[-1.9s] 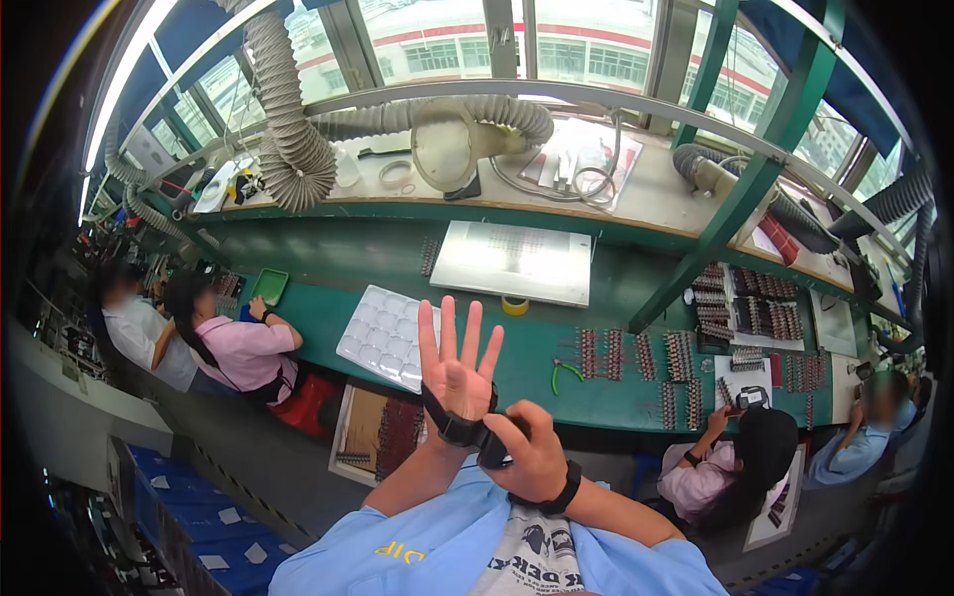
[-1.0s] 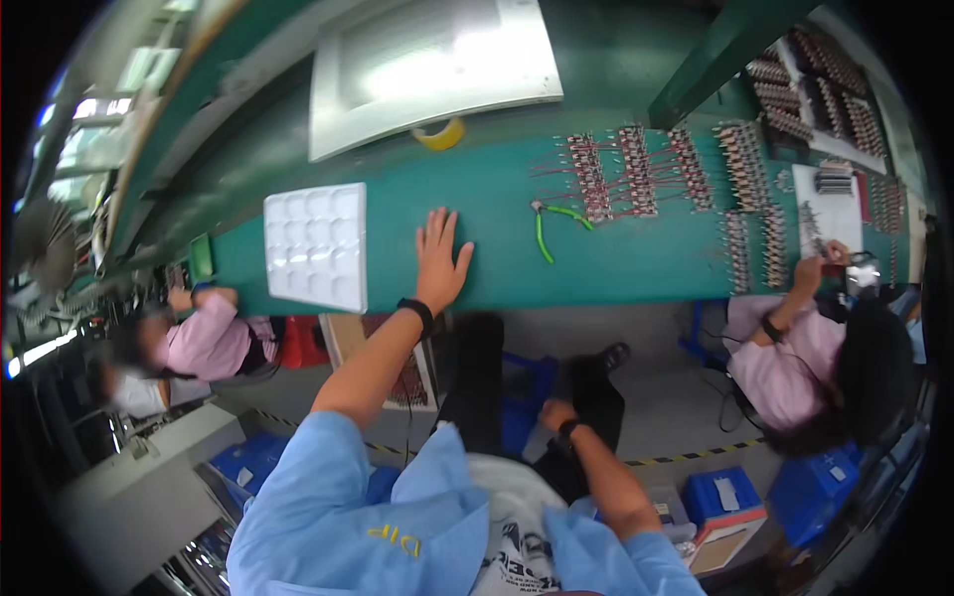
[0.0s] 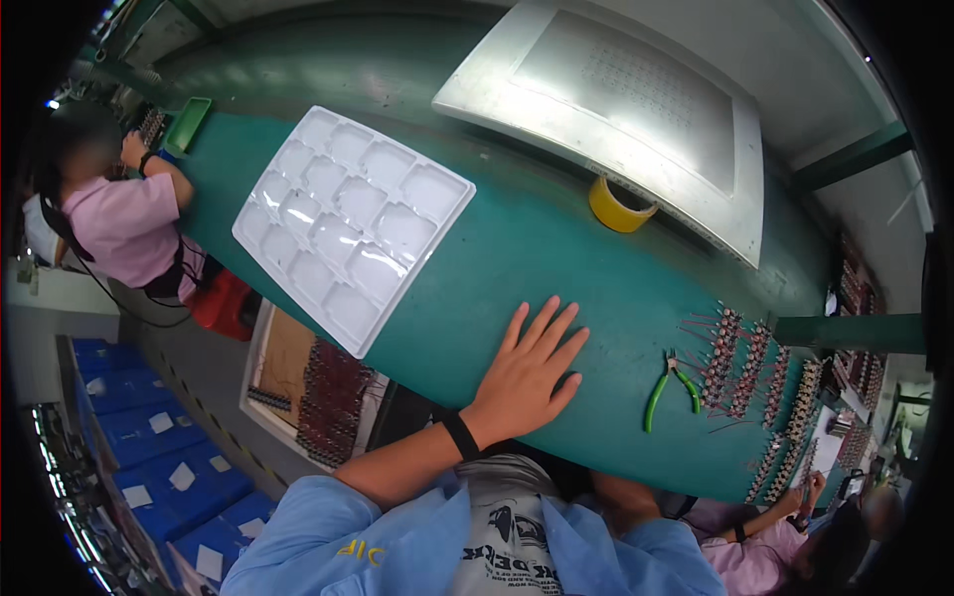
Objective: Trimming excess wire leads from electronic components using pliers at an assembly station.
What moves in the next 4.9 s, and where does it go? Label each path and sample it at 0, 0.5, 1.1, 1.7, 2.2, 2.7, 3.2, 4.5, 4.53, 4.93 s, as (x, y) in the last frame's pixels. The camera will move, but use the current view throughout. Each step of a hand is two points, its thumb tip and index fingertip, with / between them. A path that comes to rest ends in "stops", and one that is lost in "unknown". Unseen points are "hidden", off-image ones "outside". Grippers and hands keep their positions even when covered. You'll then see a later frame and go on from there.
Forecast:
green-handled cutting pliers: (671, 384) (671, 384) (671, 384) (671, 384) (671, 384) (671, 384) (662, 381) (591, 488) (597, 484) (615, 484)
left hand: (574, 379)/(582, 332) (554, 490)/(566, 485) (570, 549)/(601, 518) (563, 550)/(604, 526) (610, 412)/(619, 390) (592, 413)/(603, 392) (472, 339)/(476, 325) (577, 452)/(599, 429) (584, 454)/(604, 432) (609, 459)/(623, 446)
right hand: (531, 422)/(527, 399) (597, 483)/(591, 479) (629, 495)/(631, 493) (602, 484)/(605, 481) (489, 509)/(521, 482) (490, 511)/(507, 481) (618, 391)/(652, 379) (585, 468)/(598, 456) (587, 469)/(600, 458) (602, 470)/(601, 464)

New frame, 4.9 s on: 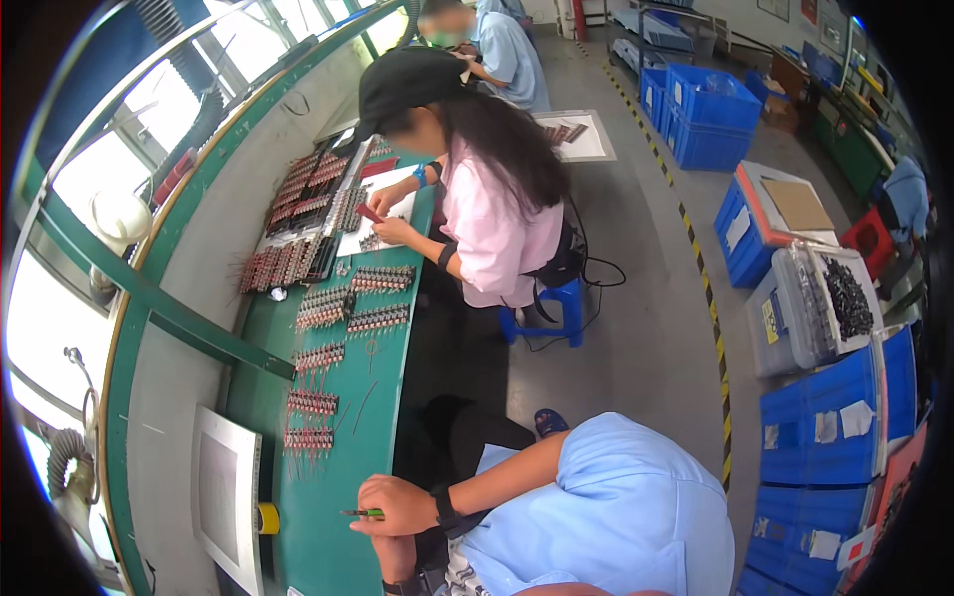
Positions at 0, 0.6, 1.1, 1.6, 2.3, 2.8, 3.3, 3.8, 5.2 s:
green-handled cutting pliers: (367, 514) (324, 526) (464, 504) outside hidden hidden hidden hidden hidden
left hand: (372, 509)/(379, 487) (420, 555)/(416, 534) outside/(556, 584) outside unknown
right hand: (359, 526)/(374, 515) (336, 549)/(356, 532) (481, 520)/(503, 501) (568, 511)/(574, 499) unknown

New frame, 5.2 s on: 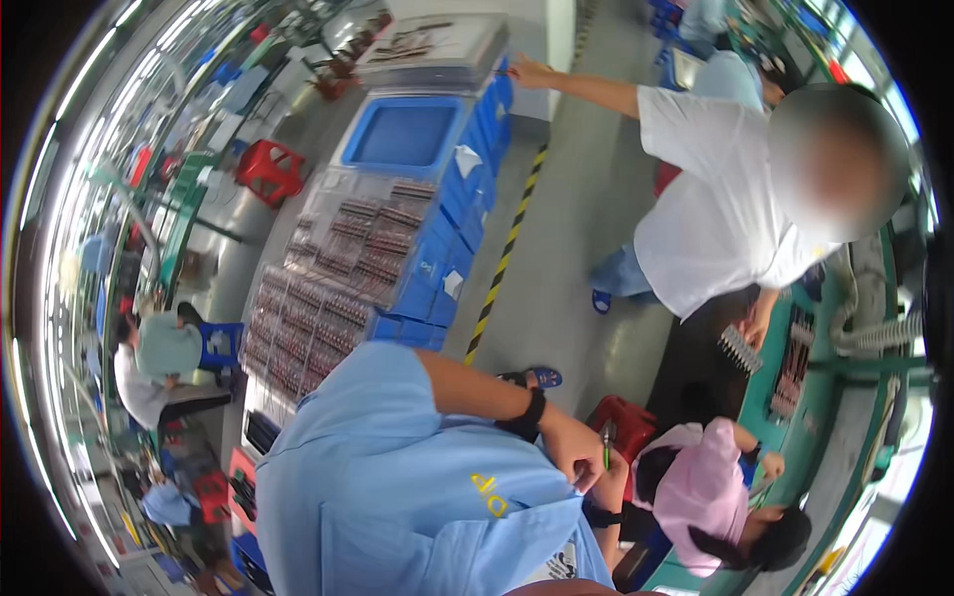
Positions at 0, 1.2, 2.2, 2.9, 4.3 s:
green-handled cutting pliers: (607, 447) (492, 174) (473, 149) (453, 92) (431, 93)
metal tray of wired components: (432, 45) (432, 45) (432, 45) (433, 51) (396, 66)
left hand: (572, 484)/(580, 487) (494, 187)/(509, 192) (488, 142)/(490, 148) (460, 81)/(455, 93) (444, 70)/(419, 91)
right hand: (595, 454)/(595, 455) (486, 203)/(496, 194) (498, 130)/(502, 132) (525, 48)/(526, 52) (466, 53)/(459, 65)

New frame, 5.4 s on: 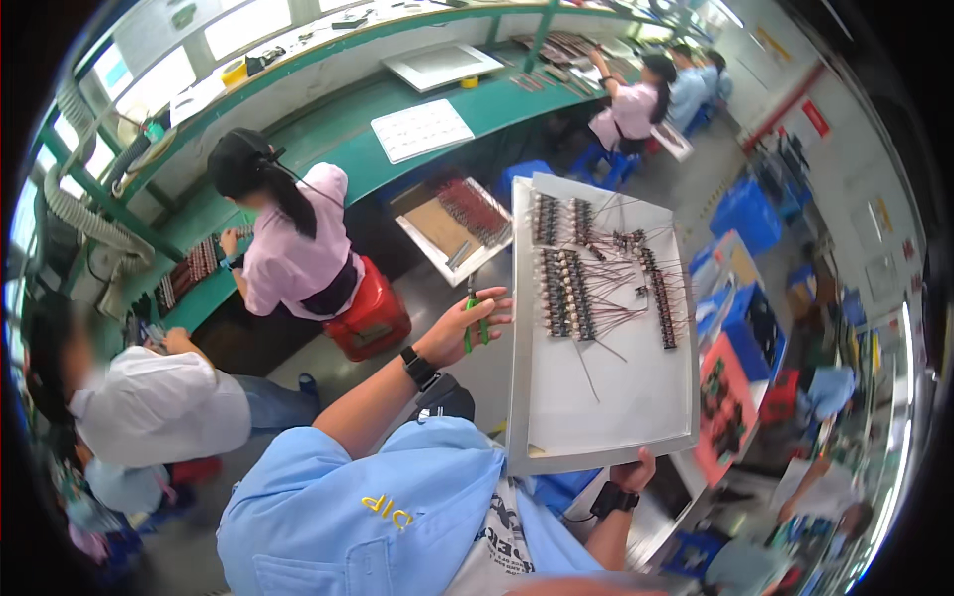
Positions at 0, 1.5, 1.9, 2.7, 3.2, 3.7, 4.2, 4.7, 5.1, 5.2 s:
green-handled cutting pliers: (474, 316) (533, 207) (480, 120) (449, 95) (462, 91) (518, 104) (508, 115) (511, 120) (497, 79) (489, 71)
metal tray of wired components: (602, 320) (500, 137) (462, 79) (444, 68) stops
left hand: (491, 302)/(502, 295) (513, 194)/(509, 193) (470, 115)/(469, 118) (446, 90)/(446, 92) (456, 85)/(459, 87) (520, 105)/(517, 109) (514, 115)/(514, 116) (516, 118)/(515, 120) (491, 71)/(494, 73) (484, 61)/(487, 63)
right hand: (643, 452)/(639, 430) (584, 137)/(568, 142) (524, 88)/(515, 92) (497, 73)/(492, 75) (499, 69)/(497, 71) (556, 145)/(554, 148) (527, 165)/(519, 162) (522, 164)/(513, 162) (549, 100)/(544, 103) (533, 88)/(527, 88)

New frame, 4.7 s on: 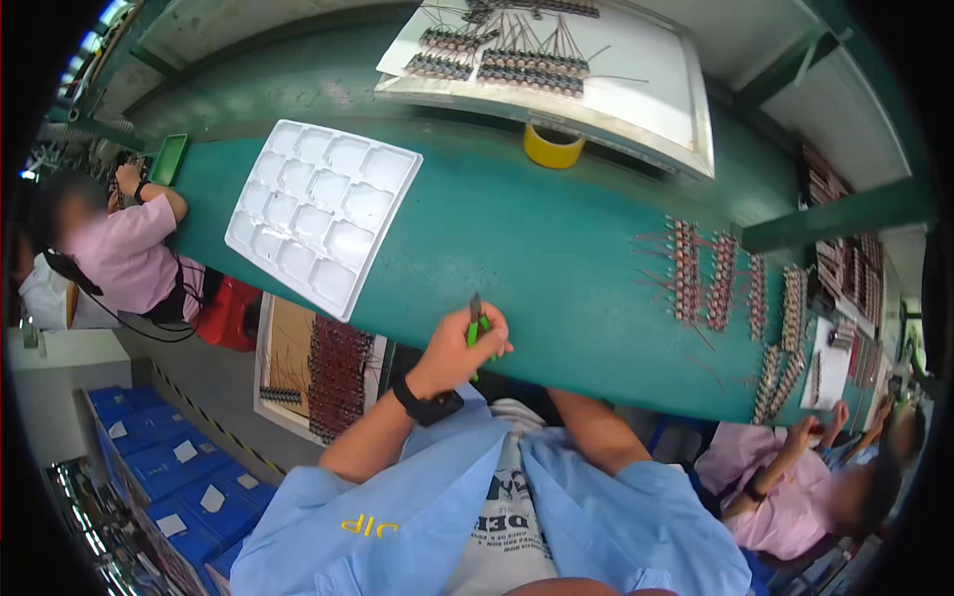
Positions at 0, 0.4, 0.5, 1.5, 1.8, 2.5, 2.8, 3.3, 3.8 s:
green-handled cutting pliers: (477, 325) (467, 210) (485, 154) (410, 332) (416, 318) (428, 286) stops
left hand: (501, 329)/(498, 330) (480, 161)/(488, 180) (494, 105)/(507, 121) (427, 345)/(430, 325) (465, 257)/(451, 243) (450, 329)/(443, 323) (426, 415)/(427, 405) (408, 494)/(411, 507) (486, 268)/(501, 301)
right hand: (501, 367)/(502, 345) (587, 410)/(574, 395) (595, 338)/(583, 316) (580, 305)/(564, 300) (563, 300)/(541, 299) (456, 308)/(451, 295) (463, 330)/(457, 309) (482, 331)/(478, 326) (494, 422)/(481, 386)

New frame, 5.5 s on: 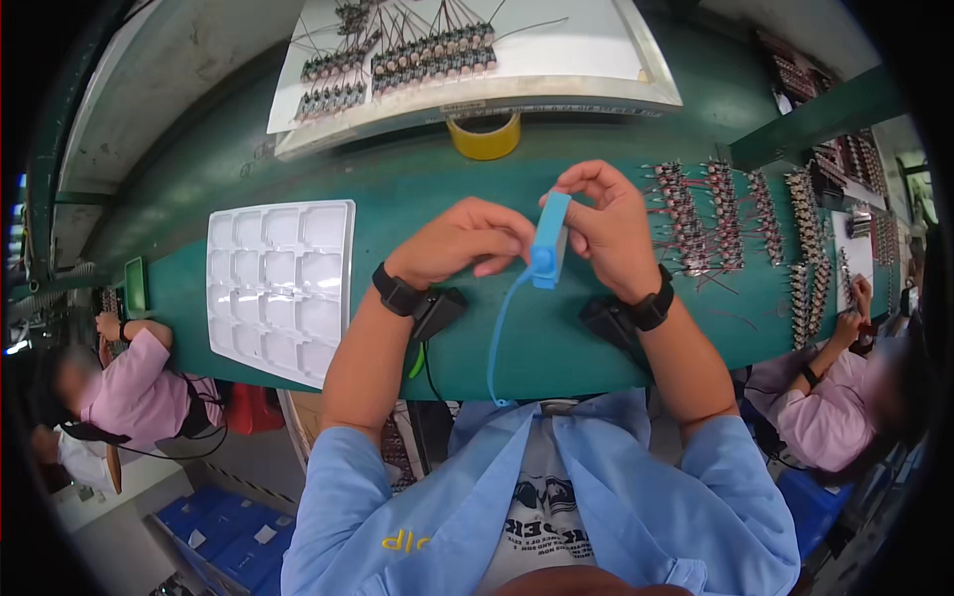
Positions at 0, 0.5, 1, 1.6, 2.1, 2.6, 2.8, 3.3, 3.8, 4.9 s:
green-handled cutting pliers: (419, 359) (419, 359) (419, 359) (419, 359) (419, 359) (562, 300) (559, 293) (592, 292) (665, 349) (586, 259)
white plastic compartment tray: (279, 288) (279, 288) (279, 288) (279, 288) (279, 288) (377, 294) (387, 299) (422, 304) (482, 282) (485, 293)
left hand: (517, 250)/(546, 226) (511, 212)/(524, 192) (477, 256)/(478, 181) (273, 442)/(301, 342) (285, 430)/(280, 386) (503, 375)/(475, 330) (515, 387)/(489, 341) (535, 410)/(519, 363) (575, 398)/(590, 356) (358, 108)/(365, 89)
right hand: (554, 203)/(561, 188) (520, 272)/(537, 218) (523, 291)/(533, 263) (459, 486)/(447, 479) (403, 399)/(379, 376) (571, 322)/(583, 303) (555, 310)/(585, 290) (622, 305)/(626, 284) (671, 322)/(658, 309) (575, 301)/(553, 253)

